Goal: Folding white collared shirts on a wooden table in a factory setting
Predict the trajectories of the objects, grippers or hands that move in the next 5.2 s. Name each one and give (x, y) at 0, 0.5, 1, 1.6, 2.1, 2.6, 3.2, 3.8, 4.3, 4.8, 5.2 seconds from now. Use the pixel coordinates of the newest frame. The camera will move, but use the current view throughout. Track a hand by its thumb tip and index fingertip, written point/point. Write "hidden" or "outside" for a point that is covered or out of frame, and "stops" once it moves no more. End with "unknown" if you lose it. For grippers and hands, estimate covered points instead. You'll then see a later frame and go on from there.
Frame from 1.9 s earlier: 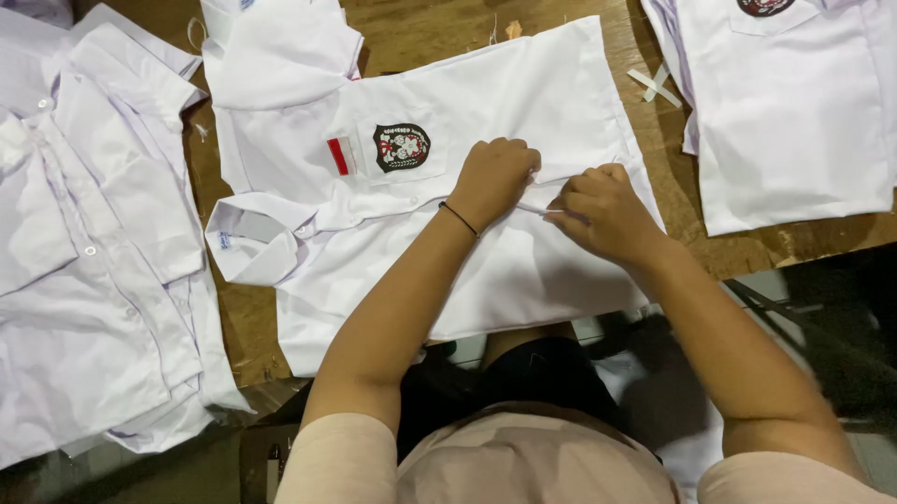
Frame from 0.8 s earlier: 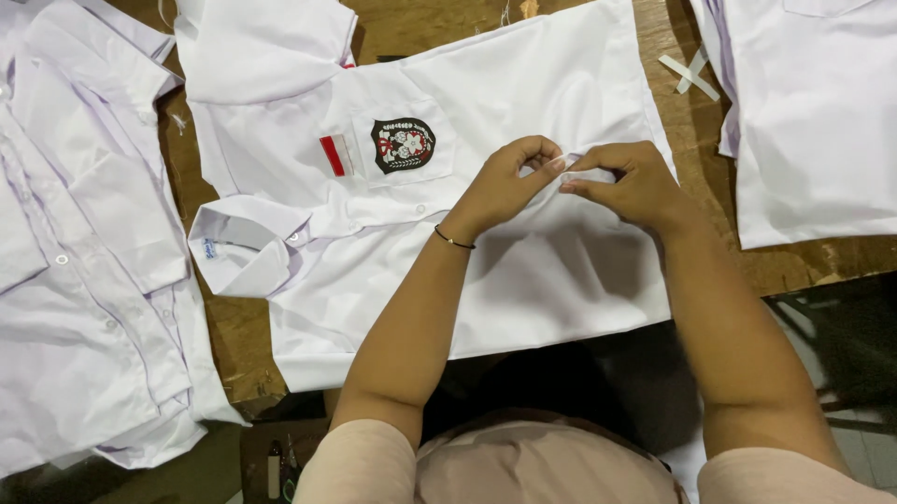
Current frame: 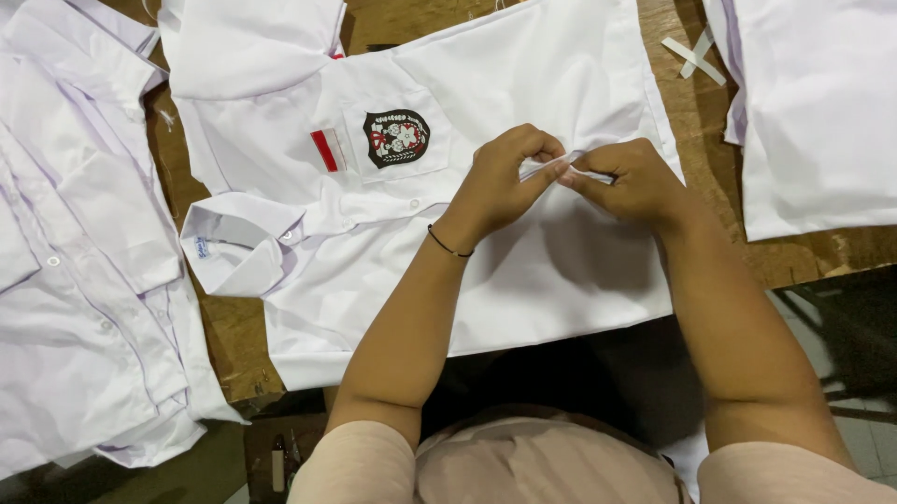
white short-sleeved collared shirt with badge: (429, 193) (427, 192) (427, 191) (426, 192) (438, 189) (432, 186) (433, 193) (426, 196) (428, 194) (424, 196) (411, 210)
left hand: (565, 167)/(565, 160) (559, 166)/(562, 166) (563, 167)/(562, 168) (563, 165)/(560, 173) (570, 159)/(570, 149) (566, 159)/(565, 154) (559, 191)/(569, 174) (544, 198)/(560, 192) (544, 194)/(555, 189) (530, 215)/(537, 204) (309, 308)/(308, 287)
right hand: (565, 180)/(568, 179) (555, 173)/(568, 139) (564, 171)/(578, 166) (564, 167)/(580, 169) (571, 156)/(571, 158) (568, 156)/(568, 163) (602, 148)/(601, 141) (602, 167)/(605, 146) (657, 139)/(637, 149) (649, 175)/(700, 109) (650, 194)/(666, 150)

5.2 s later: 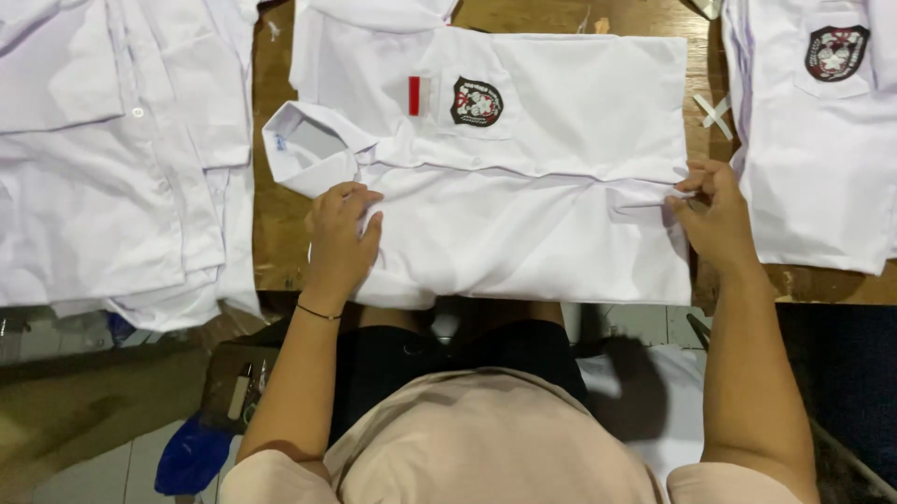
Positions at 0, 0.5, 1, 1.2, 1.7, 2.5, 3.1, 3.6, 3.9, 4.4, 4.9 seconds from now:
left hand: (376, 217)/(380, 200) (323, 248)/(331, 222) (321, 272)/(300, 250) (317, 281)/(298, 254) (300, 206)/(289, 200) (333, 167)/(326, 182) (339, 165)/(332, 178) (340, 165)/(333, 176) (340, 165)/(331, 176) (337, 167)/(332, 179) (328, 161)/(325, 180)
right hand: (671, 198)/(691, 168) (680, 181)/(695, 149) (679, 192)/(705, 167) (683, 191)/(702, 163) (698, 149)/(697, 179) (678, 148)/(699, 163) (658, 164)/(676, 185) (701, 150)/(700, 155) (703, 132)/(708, 135) (669, 144)/(683, 163) (691, 148)/(698, 157)

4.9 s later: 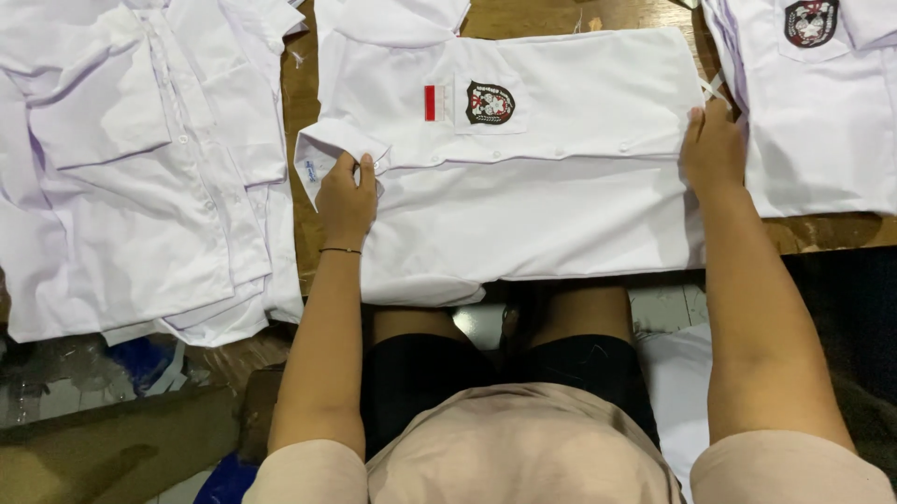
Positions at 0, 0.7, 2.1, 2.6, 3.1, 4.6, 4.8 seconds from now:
left hand: (364, 158)/(361, 179) (386, 155)/(370, 190) (370, 165)/(359, 180) (437, 184)/(443, 172) (436, 177)/(439, 176) (391, 293)/(354, 292) (390, 295)/(390, 289)
right hand: (699, 111)/(707, 119) (696, 113)/(699, 138) (688, 131)/(701, 147) (540, 176)/(543, 159) (534, 165)/(536, 167) (589, 268)/(587, 254) (609, 254)/(596, 250)

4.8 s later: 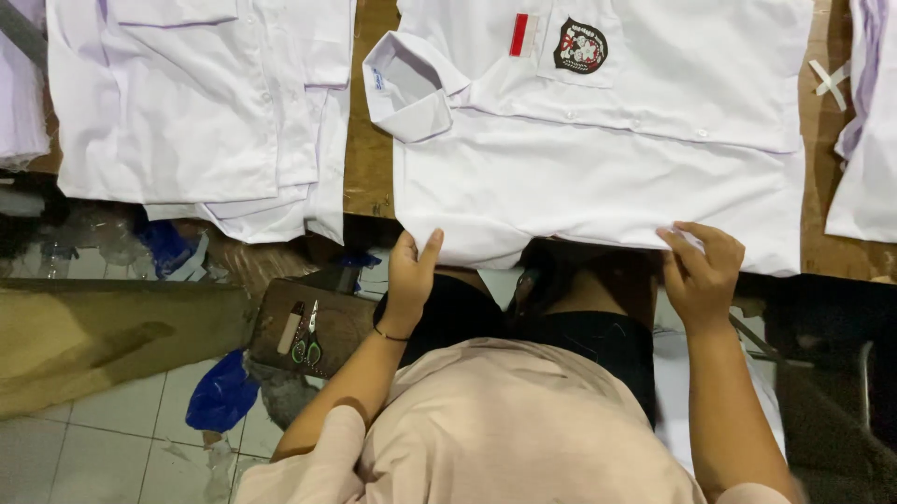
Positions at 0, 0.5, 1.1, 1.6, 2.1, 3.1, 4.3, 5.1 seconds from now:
white short-sleeved collared shirt with badge: (589, 115) (596, 93) (577, 135) (584, 134) stops
left hand: (437, 233)/(436, 227) (414, 124)/(427, 147) (402, 255)/(381, 238) (544, 211)/(541, 169) (428, 210)/(420, 167) (518, 210)/(517, 170) (505, 207)/(505, 167) (514, 202)/(515, 164)
right hand: (673, 241)/(661, 233) (882, 150)/(863, 138) (708, 289)/(686, 280) (539, 210)/(552, 167) (772, 225)/(825, 207) (580, 220)/(595, 178) (694, 224)/(730, 189) (661, 222)/(686, 185)

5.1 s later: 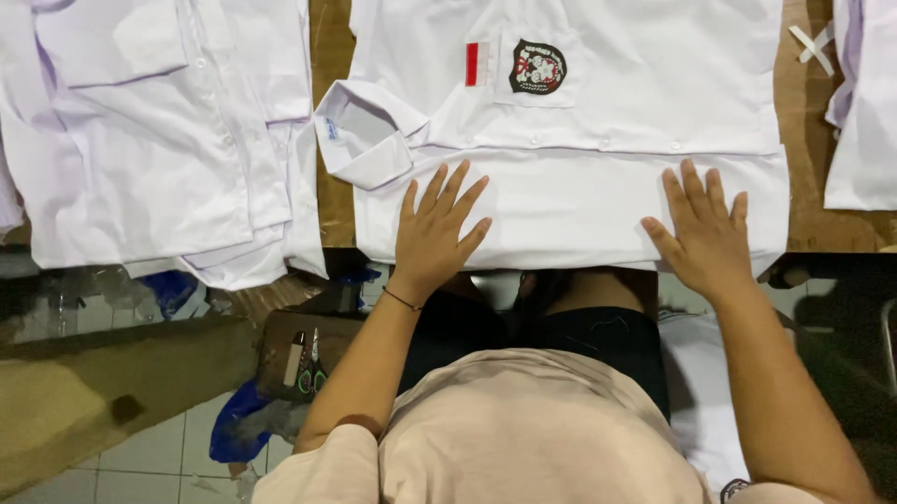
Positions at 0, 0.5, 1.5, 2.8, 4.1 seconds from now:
left hand: (488, 220)/(486, 179) (550, 168)/(554, 123) (558, 98)/(557, 56) (558, 97)/(557, 56) (419, 105)/(418, 81)
right hand: (644, 220)/(668, 176) (641, 141)/(653, 96) (752, 76)/(783, 43) (634, 44)/(654, 1) (719, 126)/(726, 103)

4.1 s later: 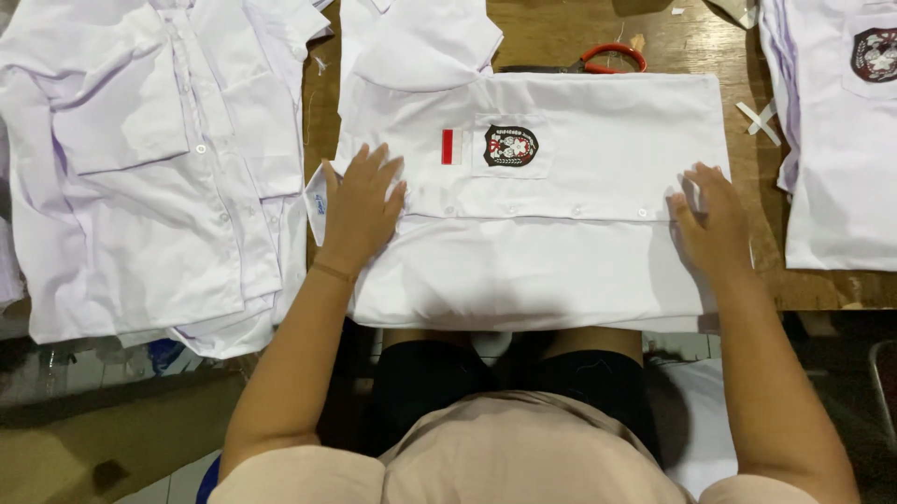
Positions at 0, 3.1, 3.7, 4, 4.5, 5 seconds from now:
white short-sleeved collared shirt with badge: (530, 203) (542, 208) (535, 222) (537, 217) (529, 222) (529, 222)
left hand: (400, 184)/(400, 162) (289, 106)/(272, 67) (356, 185)/(320, 158) (361, 163)/(355, 150) (425, 189)/(433, 153) (484, 211)/(484, 173)
right hand: (678, 197)/(683, 175) (788, 143)/(801, 108) (709, 167)/(720, 156) (751, 130)/(765, 164) (584, 176)/(598, 137) (598, 159)/(613, 124)

